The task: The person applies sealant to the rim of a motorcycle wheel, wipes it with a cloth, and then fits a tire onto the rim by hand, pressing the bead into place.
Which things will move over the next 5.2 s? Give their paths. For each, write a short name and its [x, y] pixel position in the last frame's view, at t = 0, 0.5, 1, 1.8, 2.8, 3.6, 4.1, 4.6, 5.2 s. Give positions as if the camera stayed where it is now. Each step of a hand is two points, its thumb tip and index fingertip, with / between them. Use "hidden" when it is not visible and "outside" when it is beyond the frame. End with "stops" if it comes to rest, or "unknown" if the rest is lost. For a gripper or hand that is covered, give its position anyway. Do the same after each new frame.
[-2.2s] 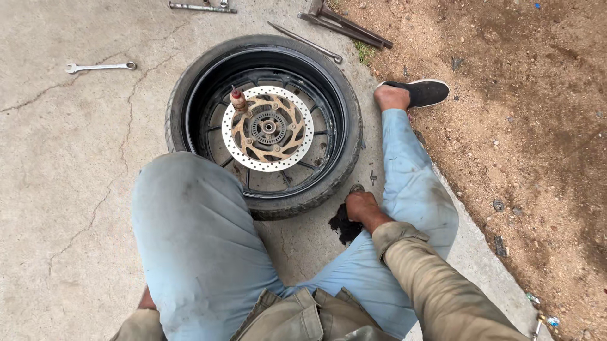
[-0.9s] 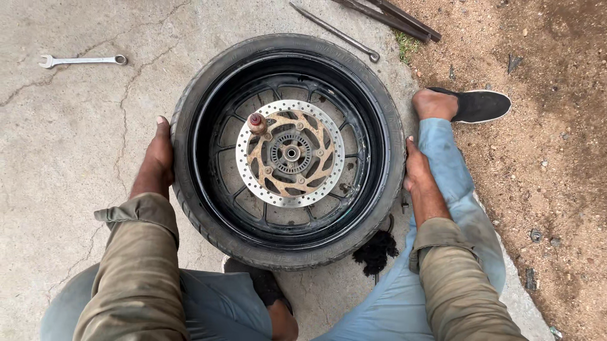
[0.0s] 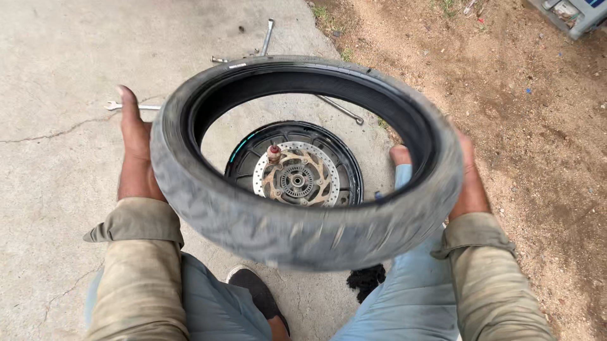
black motorcycle tire: [306, 161] [287, 178] [285, 184] [271, 189] stops
small squeeze bottle with red nozzle: [274, 153] [274, 153] [274, 153] [274, 153] [221, 158] [350, 246] [346, 130] [274, 142] [469, 293]
left hand: [118, 87]/[176, 95] [193, 135]/[201, 153] [190, 138]/[200, 157] [162, 142]/[140, 149] [183, 184]/[171, 179] [189, 170]/[174, 168] [188, 164]/[176, 163] [185, 167]/[175, 164] [226, 192]/[211, 190]
right hand: [449, 115]/[420, 114] [394, 172]/[381, 173] [387, 172]/[374, 177] [278, 181]/[283, 163] [217, 159]/[237, 164] [340, 237]/[353, 241] [334, 129]/[353, 127] [283, 146]/[285, 142] [460, 291]/[475, 291]

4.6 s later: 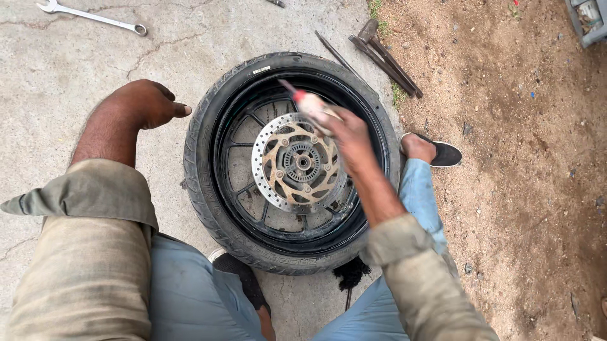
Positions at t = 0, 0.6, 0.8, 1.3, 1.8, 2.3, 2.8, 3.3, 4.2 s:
small squeeze bottle with red nozzle: [315, 108] [433, 276] [416, 302] hidden hidden hidden hidden hidden hidden
left hand: [188, 109]/[170, 99] [231, 147]/[210, 138] [221, 149]/[199, 142] [178, 141]/[156, 135] [186, 122]/[153, 140] [187, 116]/[177, 140] [177, 113]/[169, 137] [202, 99]/[161, 125] [196, 90]/[163, 114]
right hand: [326, 117]/[324, 109] [429, 275]/[440, 276] [409, 304]/[422, 308] [490, 315]/[523, 311] [350, 245]/[317, 244] [260, 232]/[227, 220] [254, 115]/[260, 82] [362, 149]/[375, 125] [371, 229]/[362, 203]

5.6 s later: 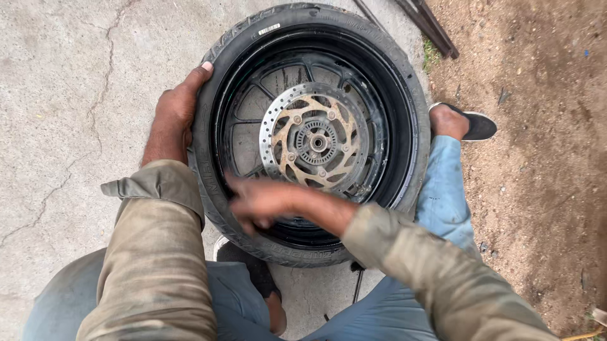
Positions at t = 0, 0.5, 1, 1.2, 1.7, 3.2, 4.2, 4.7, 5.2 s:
black motorcycle tire: [310, 134] [317, 142] [312, 138] [309, 139] [312, 137] [313, 125] [348, 200] stops
black cloth rag: [358, 266] [358, 266] [358, 266] [358, 266] [358, 266] [358, 266] [356, 257] [368, 249] [367, 238]
left hand: [206, 68]/[202, 92] [210, 70]/[201, 97] [198, 69]/[180, 99] [202, 69]/[181, 98] [207, 64]/[184, 94] [213, 50]/[198, 77] [169, 72]/[117, 75] [190, 77]/[146, 76] [182, 81]/[139, 84]
right hand: [243, 209]/[239, 170] [426, 106]/[393, 93] [314, 68]/[281, 33] [367, 97]/[378, 57] [406, 97]/[397, 96] [433, 126]/[401, 112] [357, 240]/[359, 235] [371, 238]/[379, 229] [375, 227]/[380, 219]

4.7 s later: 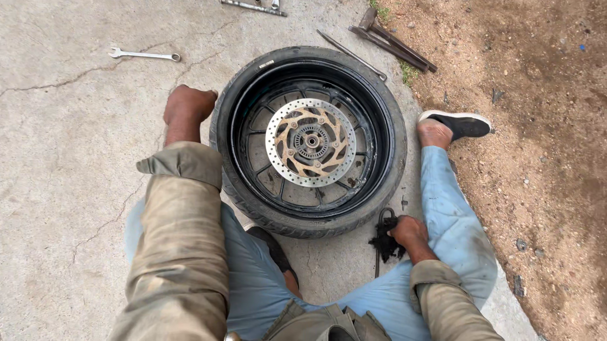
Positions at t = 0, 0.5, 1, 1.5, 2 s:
black cloth rag: [386, 240] [382, 228] [379, 227] [375, 224] [376, 223]
left hand: [216, 94]/[192, 101] [212, 99]/[188, 107] [204, 93]/[180, 100] [195, 90]/[174, 99] [196, 89]/[170, 98]
right hand: [392, 234]/[400, 226] [393, 223]/[398, 216] [390, 219]/[391, 214] [386, 215]/[392, 211] [380, 227]/[384, 208]

